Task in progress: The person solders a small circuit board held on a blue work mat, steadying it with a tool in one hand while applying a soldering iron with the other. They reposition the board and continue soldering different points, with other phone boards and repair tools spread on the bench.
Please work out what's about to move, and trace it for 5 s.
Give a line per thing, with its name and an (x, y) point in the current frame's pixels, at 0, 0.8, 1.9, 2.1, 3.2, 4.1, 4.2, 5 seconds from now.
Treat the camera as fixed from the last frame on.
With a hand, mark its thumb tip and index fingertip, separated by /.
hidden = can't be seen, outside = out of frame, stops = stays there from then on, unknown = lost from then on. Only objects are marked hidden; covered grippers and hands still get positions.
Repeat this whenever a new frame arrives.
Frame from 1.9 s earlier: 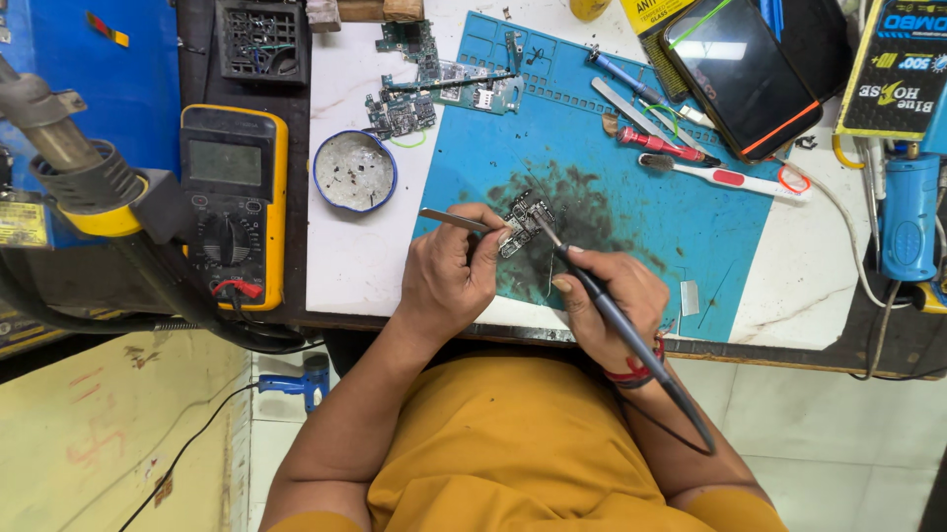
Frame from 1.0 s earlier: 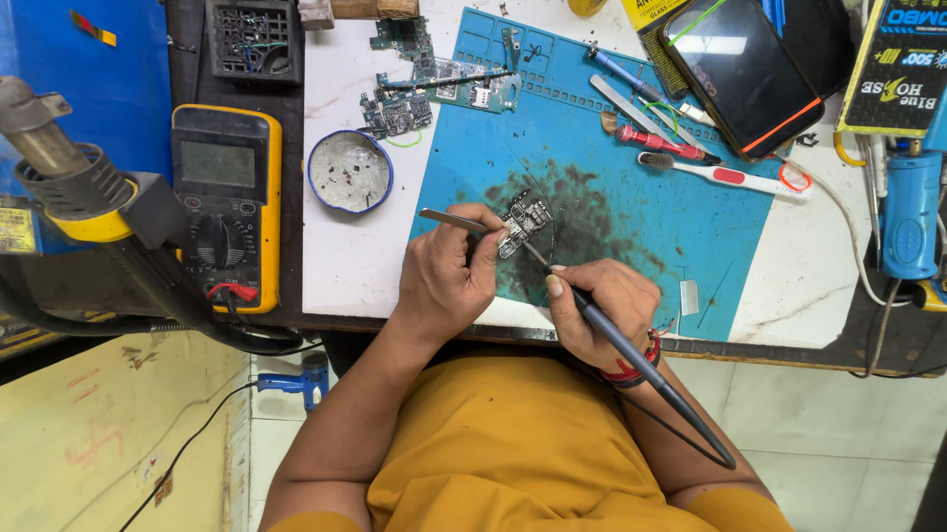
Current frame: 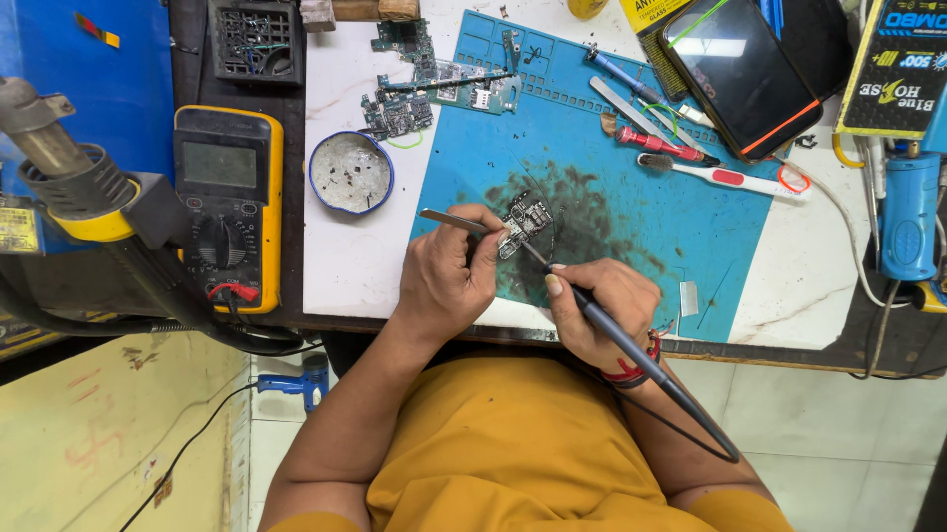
right hand: (550, 275)/(563, 273) (552, 274)/(560, 274) (556, 286)/(561, 274) (541, 289)/(548, 277) (538, 286)/(543, 273) (542, 286)/(548, 275) (544, 285)/(550, 274) (532, 289)/(546, 271)

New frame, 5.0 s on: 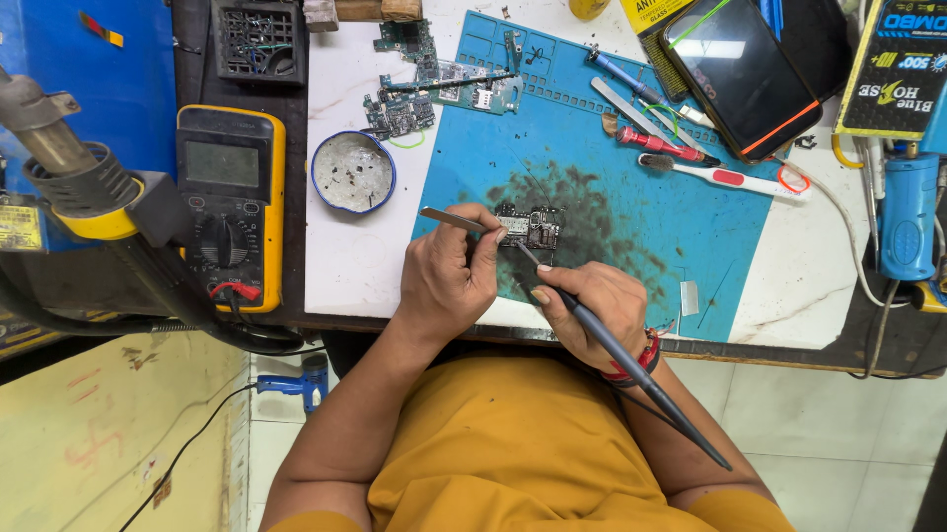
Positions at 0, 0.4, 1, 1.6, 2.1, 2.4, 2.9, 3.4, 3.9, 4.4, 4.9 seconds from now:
right hand: (533, 289)/(547, 271) (532, 289)/(548, 270) (533, 287)/(549, 270) (556, 285)/(560, 273) (547, 285)/(552, 279) stops

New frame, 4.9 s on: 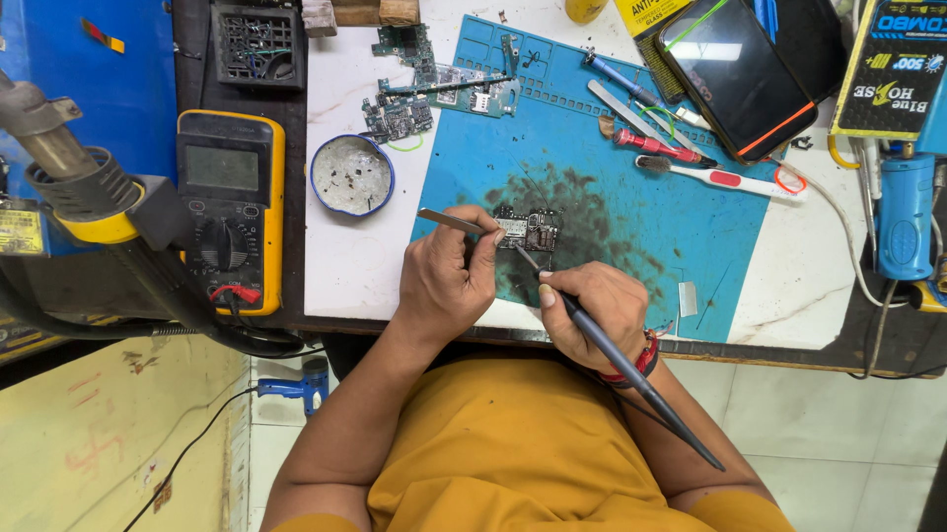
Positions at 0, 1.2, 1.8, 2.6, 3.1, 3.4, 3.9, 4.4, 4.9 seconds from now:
metal tweezers: (457, 223) (455, 221) (451, 222) (453, 222) (451, 222) (452, 222) (448, 222) (449, 223) (435, 218)
dark blue-grey soldering iron: (607, 347) (561, 306) (598, 342) (595, 340) (594, 339) (593, 338) (592, 339) (591, 338) (563, 314)
left hand: (497, 230)/(486, 221) (496, 231)/(485, 220) (494, 228)/(483, 221) (493, 230)/(482, 221) (493, 228)/(480, 222) (493, 228)/(482, 221) (491, 227)/(480, 220) (491, 228)/(481, 221) (479, 219)/(469, 214)
right hand: (546, 285)/(552, 281) (532, 269)/(539, 236) (546, 286)/(550, 276) (540, 284)/(545, 275) (538, 285)/(543, 272) (538, 285)/(543, 273) (536, 284)/(542, 272) (533, 286)/(540, 271) (531, 269)/(533, 247)

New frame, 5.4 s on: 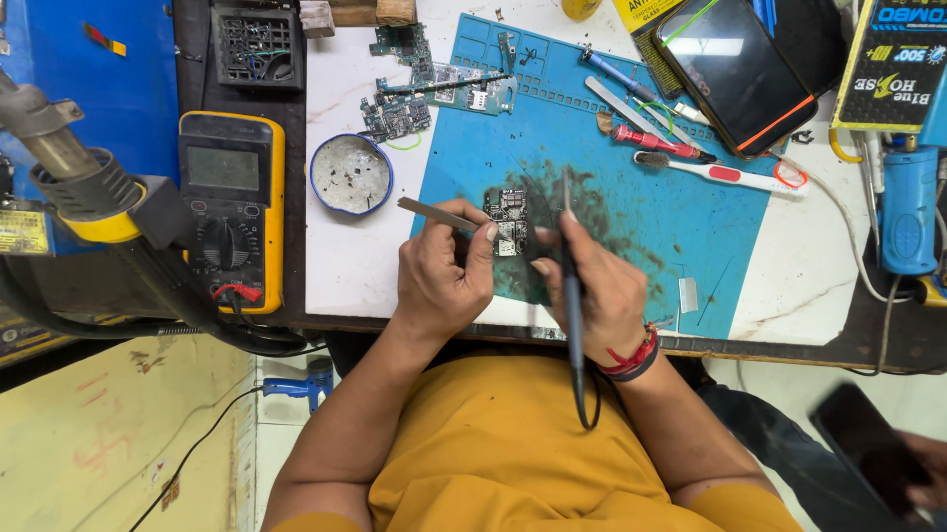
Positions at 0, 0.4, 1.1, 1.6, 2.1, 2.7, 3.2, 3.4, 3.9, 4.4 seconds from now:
metal tweezers: (444, 217) (460, 226) (463, 227) (463, 227) (463, 227) (463, 227) (458, 225) (454, 226) stops
dark blue-grey soldering iron: (573, 291) (621, 336) (613, 336) (615, 337) (613, 335) (611, 335) (557, 301) (566, 300) (542, 269) (574, 279)
right hand: (540, 259)/(567, 211) (561, 273)/(566, 268) (550, 271)/(557, 268) (552, 271)/(560, 271) (551, 270)/(558, 267) (551, 270)/(558, 268) (526, 265)/(526, 230) (530, 261)/(534, 231) (499, 266)/(526, 213) (535, 260)/(582, 205)

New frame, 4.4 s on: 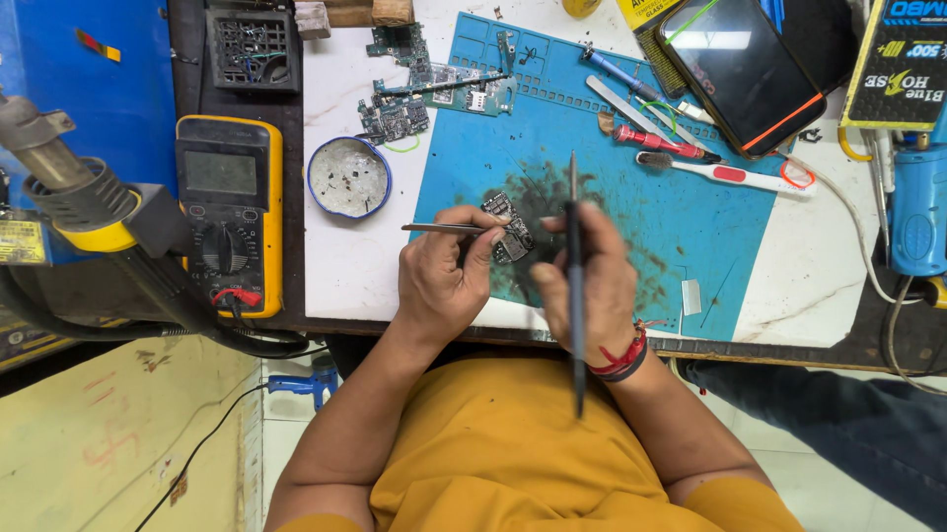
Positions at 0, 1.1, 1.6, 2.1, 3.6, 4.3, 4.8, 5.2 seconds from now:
dark blue-grey soldering iron: (576, 281) (620, 326) stops
right hand: (536, 261)/(583, 206) (561, 269)/(566, 264) (559, 271)/(565, 267) (560, 271)/(566, 267) (558, 273)/(564, 269) (559, 275)/(563, 272) (566, 279)/(572, 275) (560, 274)/(564, 271)

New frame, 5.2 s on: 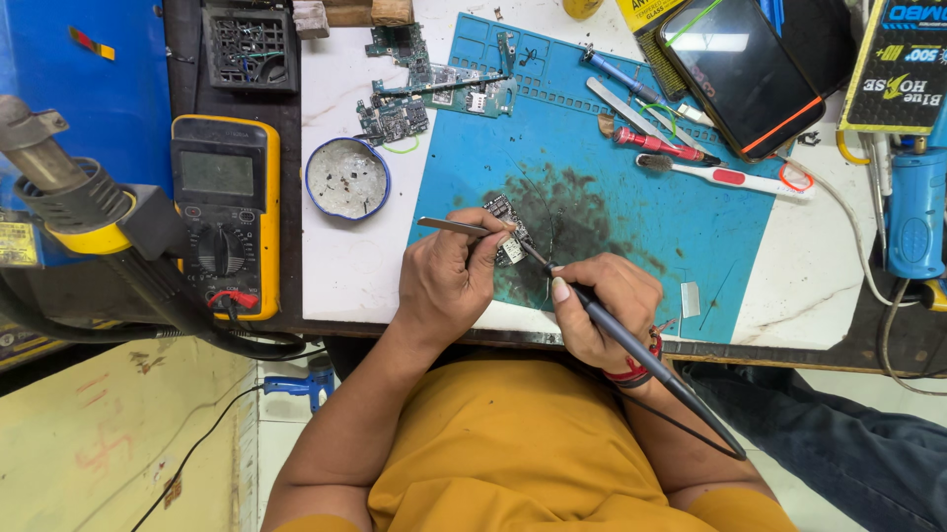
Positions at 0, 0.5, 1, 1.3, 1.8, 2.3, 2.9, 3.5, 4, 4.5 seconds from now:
metal tweezers: (460, 228) (460, 226) (461, 227) (460, 227) (459, 225) (461, 226) (460, 226) (462, 226) (461, 224) (421, 225)
dark blue-grey soldering iron: (620, 331) (628, 336) (623, 335) (621, 333) (620, 332) (621, 334) (619, 335) (614, 344) (617, 346) (557, 283)
left hand: (505, 232)/(496, 224) (505, 231)/(495, 223) (505, 231)/(493, 224) (503, 230)/(494, 222) (504, 229)/(494, 221) (504, 229)/(495, 221) (505, 229)/(494, 222) (506, 229)/(494, 222) (505, 228)/(495, 220) (479, 223)/(470, 211)
right hand: (559, 276)/(563, 273) (569, 284)/(574, 281) (564, 282)/(570, 278) (564, 281)/(570, 277) (564, 279)/(568, 277) (565, 279)/(570, 277) (564, 281)/(569, 278) (562, 285)/(566, 280) (564, 285)/(568, 281) (514, 266)/(544, 221)

